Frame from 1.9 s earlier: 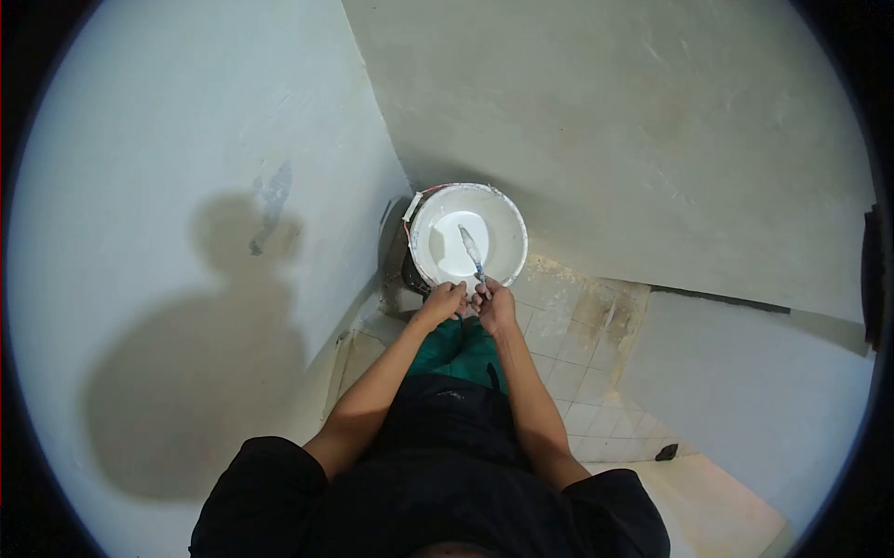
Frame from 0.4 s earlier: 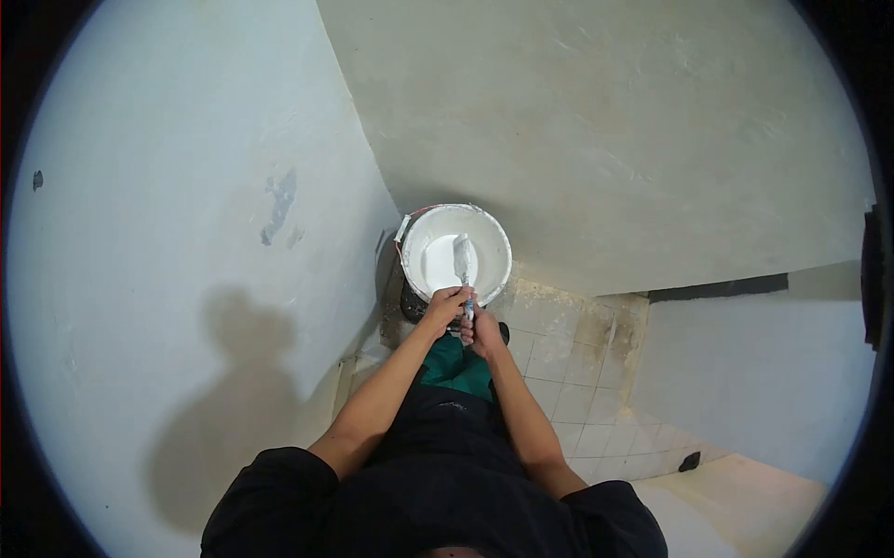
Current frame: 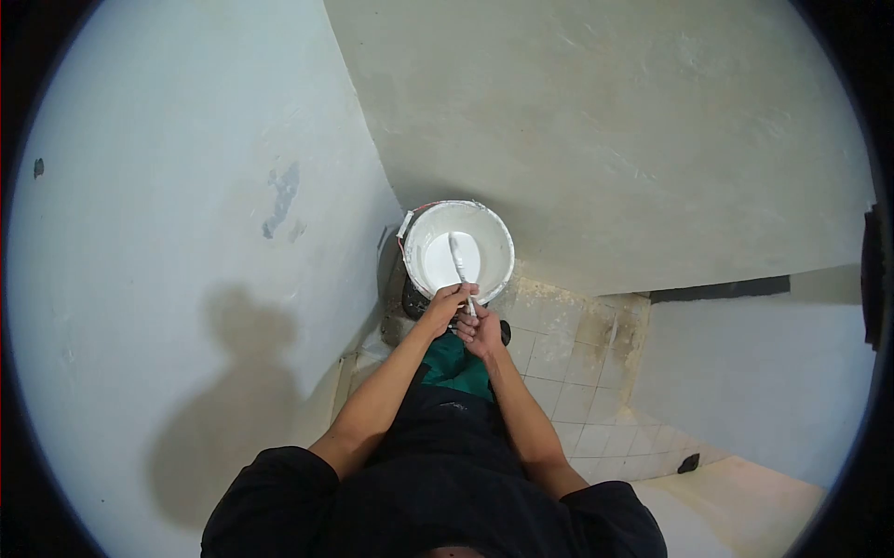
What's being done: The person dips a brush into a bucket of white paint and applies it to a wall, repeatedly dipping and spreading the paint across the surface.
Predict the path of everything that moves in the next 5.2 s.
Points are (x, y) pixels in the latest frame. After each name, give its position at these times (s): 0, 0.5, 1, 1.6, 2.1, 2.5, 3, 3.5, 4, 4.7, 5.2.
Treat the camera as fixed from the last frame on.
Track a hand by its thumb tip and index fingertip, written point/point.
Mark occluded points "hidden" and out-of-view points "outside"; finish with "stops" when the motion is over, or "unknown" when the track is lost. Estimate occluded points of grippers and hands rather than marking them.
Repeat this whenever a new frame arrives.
paintbrush with white and blue handle: (464, 278) (470, 274) (479, 257) (509, 201) (567, 171) (808, 116) hidden hidden hidden hidden hidden
left hand: (473, 285)/(474, 295) (478, 286)/(478, 294) (484, 267)/(489, 275) (525, 213)/(508, 230) (551, 186)/(539, 210) (805, 160)/(789, 170) (846, 180)/(830, 194) (849, 204)/(834, 214) (850, 212)/(837, 225) (839, 210)/(825, 222) (852, 216)/(840, 225)
right hand: (476, 296)/(469, 307) (481, 293)/(473, 311) (492, 283)/(481, 290) (498, 271)/(538, 204) (557, 233)/(562, 198) (788, 199)/(823, 158) unknown

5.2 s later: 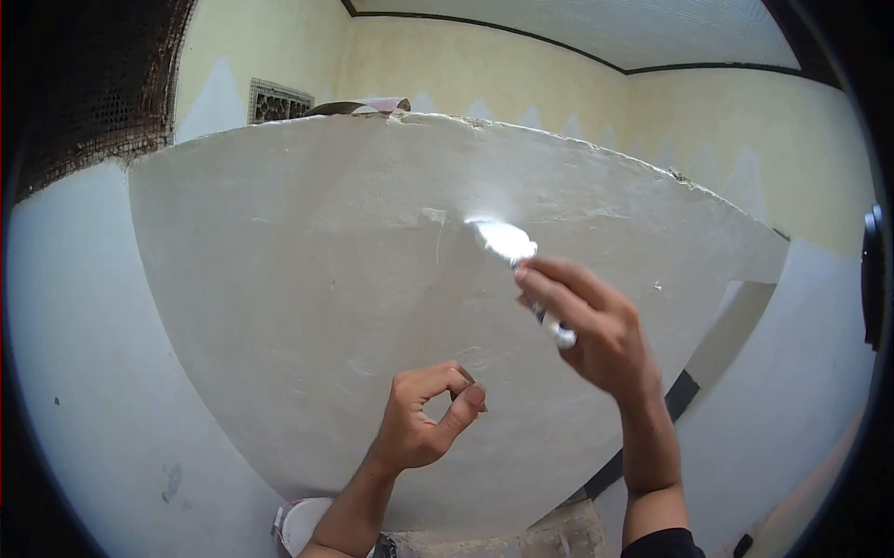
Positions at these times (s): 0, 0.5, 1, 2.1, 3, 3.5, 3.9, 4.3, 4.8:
paintbrush with white and blue handle: (522, 264) (491, 307) (491, 249) (411, 282) (426, 219) (426, 326) (497, 173) (487, 277) (567, 184)
left hand: (474, 390)/(467, 409) (458, 399)/(456, 414) (457, 403)/(449, 421) (347, 429)/(347, 445) (327, 423)/(326, 443) (372, 432)/(369, 449) (420, 399)/(415, 423) (482, 323)/(473, 331) (604, 321)/(633, 231)
right hand: (542, 307)/(521, 275) (507, 361)/(492, 326) (510, 293)/(490, 254) (409, 339)/(397, 312) (441, 272)/(415, 224) (428, 363)/(425, 333) (513, 211)/(501, 182) (498, 331)/(484, 301) (581, 244)/(581, 223)

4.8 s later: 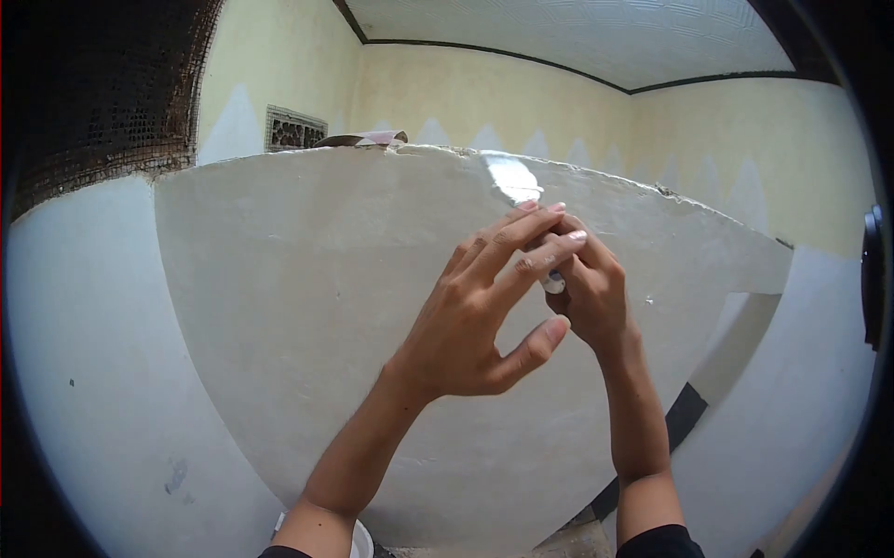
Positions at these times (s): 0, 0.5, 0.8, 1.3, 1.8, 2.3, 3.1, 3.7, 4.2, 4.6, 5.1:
paintbrush with white and blue handle: (527, 202) (517, 307) (556, 231) (535, 249) (519, 228) (512, 333) (486, 367) (502, 280) (450, 371) (455, 252) (397, 324)
left hand: (552, 321)/(574, 239) (594, 389)/(599, 331) (630, 306)/(628, 254) (597, 339)/(600, 301) (584, 318)/(587, 281) (587, 396)/(582, 361) (557, 417)/(552, 401) (583, 359)/(568, 346) (518, 426)/(506, 416) (536, 342)/(519, 327) (459, 396)/(445, 380)
right hand: (544, 256)/(538, 236) (535, 359)/(534, 347) (570, 283)/(573, 271) (538, 306)/(542, 298) (513, 298)/(519, 281) (503, 349)/(506, 326) (475, 392)/(478, 369) (522, 348)/(521, 322) (457, 414)/(457, 390) (466, 315)/(468, 287) (410, 364)/(416, 337)

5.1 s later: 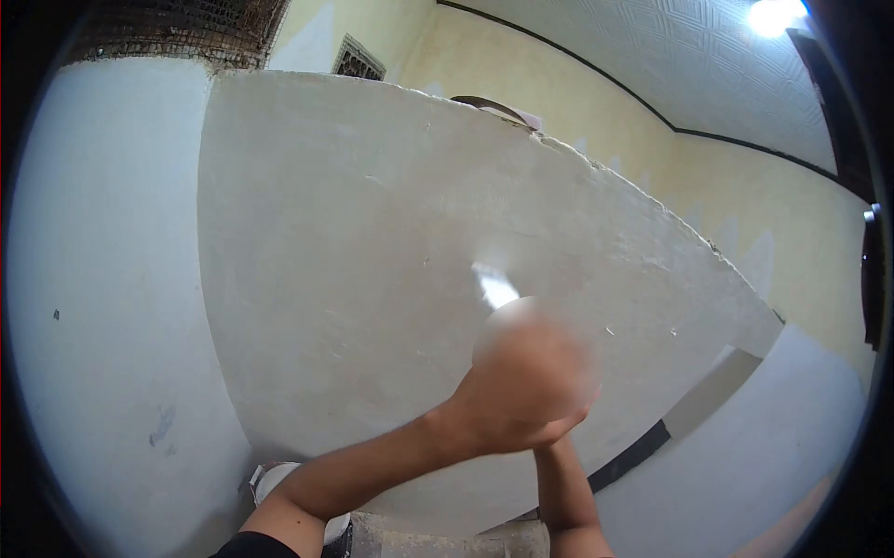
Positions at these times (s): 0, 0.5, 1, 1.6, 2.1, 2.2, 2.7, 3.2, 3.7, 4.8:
paintbrush with white and blue handle: (513, 310) (552, 202) (498, 288) (520, 237) (571, 194) (563, 211) (574, 207) (527, 228) (474, 307) (419, 332)
left hand: (589, 392)/(573, 375) (650, 307)/(625, 284) (557, 391)/(549, 373) (571, 336)/(559, 320) (615, 305)/(604, 289) (608, 313)/(596, 297) (623, 315)/(613, 302) (589, 342)/(582, 328) (550, 390)/(535, 370) (497, 419)/(479, 393)
right hand: (520, 352)/(527, 326) (551, 234)/(562, 202) (487, 329)/(496, 301) (498, 290)/(506, 265) (555, 243)/(562, 216) (540, 251)/(548, 225) (555, 243)/(562, 217) (508, 237)/(513, 212) (459, 323)/(459, 299) (424, 361)/(421, 341)

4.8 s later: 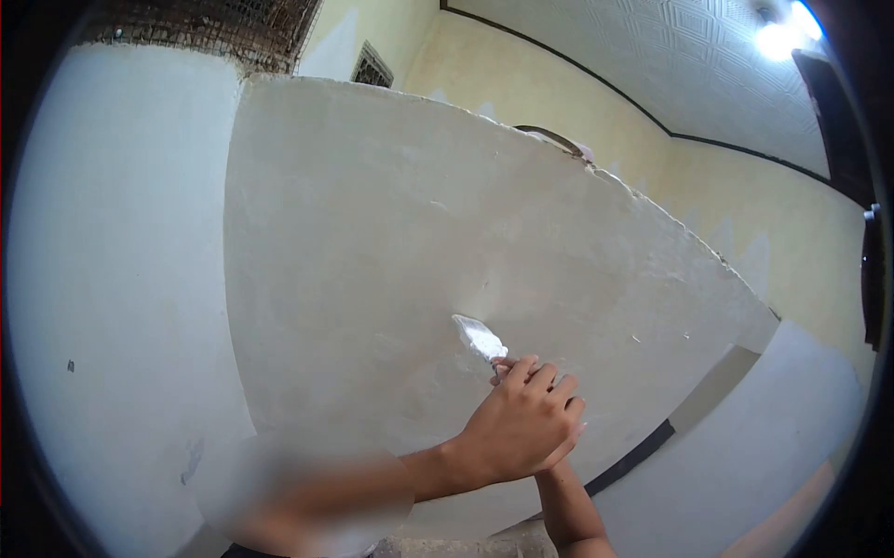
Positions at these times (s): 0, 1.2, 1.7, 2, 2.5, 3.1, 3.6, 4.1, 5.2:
paintbrush with white and blue handle: (497, 359) (475, 236) (457, 312) (486, 232) (438, 289) (543, 216) (461, 330) (484, 225) (450, 182)
left hand: (575, 429)/(555, 409) (190, 530)/(183, 535) (402, 266)/(391, 250) (440, 237)/(453, 233) (432, 295)/(448, 302) (477, 320)/(490, 323) (483, 359)/(497, 351) (484, 318)/(517, 300) (351, 315)/(364, 301)
right hand: (503, 385)/(502, 367) (466, 272)/(468, 252) (462, 338)/(457, 315) (493, 265)/(488, 234) (438, 334)/(441, 303) (544, 248)/(545, 222) (467, 358)/(475, 346) (476, 258)/(490, 246) (458, 221)/(448, 184)

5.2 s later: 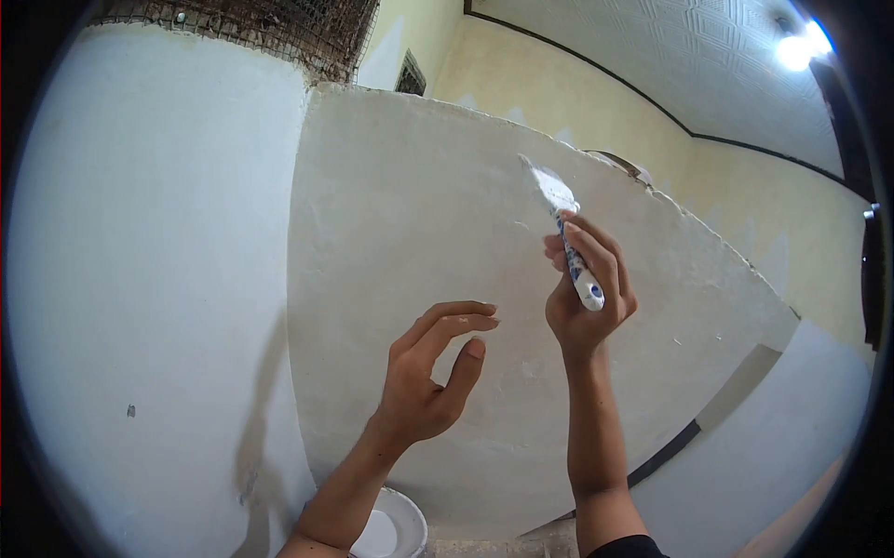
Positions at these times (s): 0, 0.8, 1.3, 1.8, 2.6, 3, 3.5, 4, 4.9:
paintbrush with white and blue handle: (563, 216) (517, 306) (464, 384) (502, 351) (415, 337) (380, 389) (375, 477) (393, 513) (377, 530)
left hand: (476, 341)/(488, 327) (446, 407)/(457, 406) (431, 419)/(447, 430) (438, 428)/(470, 448) (362, 428)/(401, 441) (340, 430)/(377, 441) (366, 477)/(384, 490) (377, 518)/(395, 523) (351, 521)/(364, 523)
right hand: (565, 250)/(567, 221) (523, 331)/(527, 309) (464, 410)/(465, 398) (486, 377)/(498, 355) (421, 364)/(412, 344) (380, 415)/(375, 402) (380, 501)/(370, 479) (396, 520)/(397, 516) (379, 528)/(376, 530)

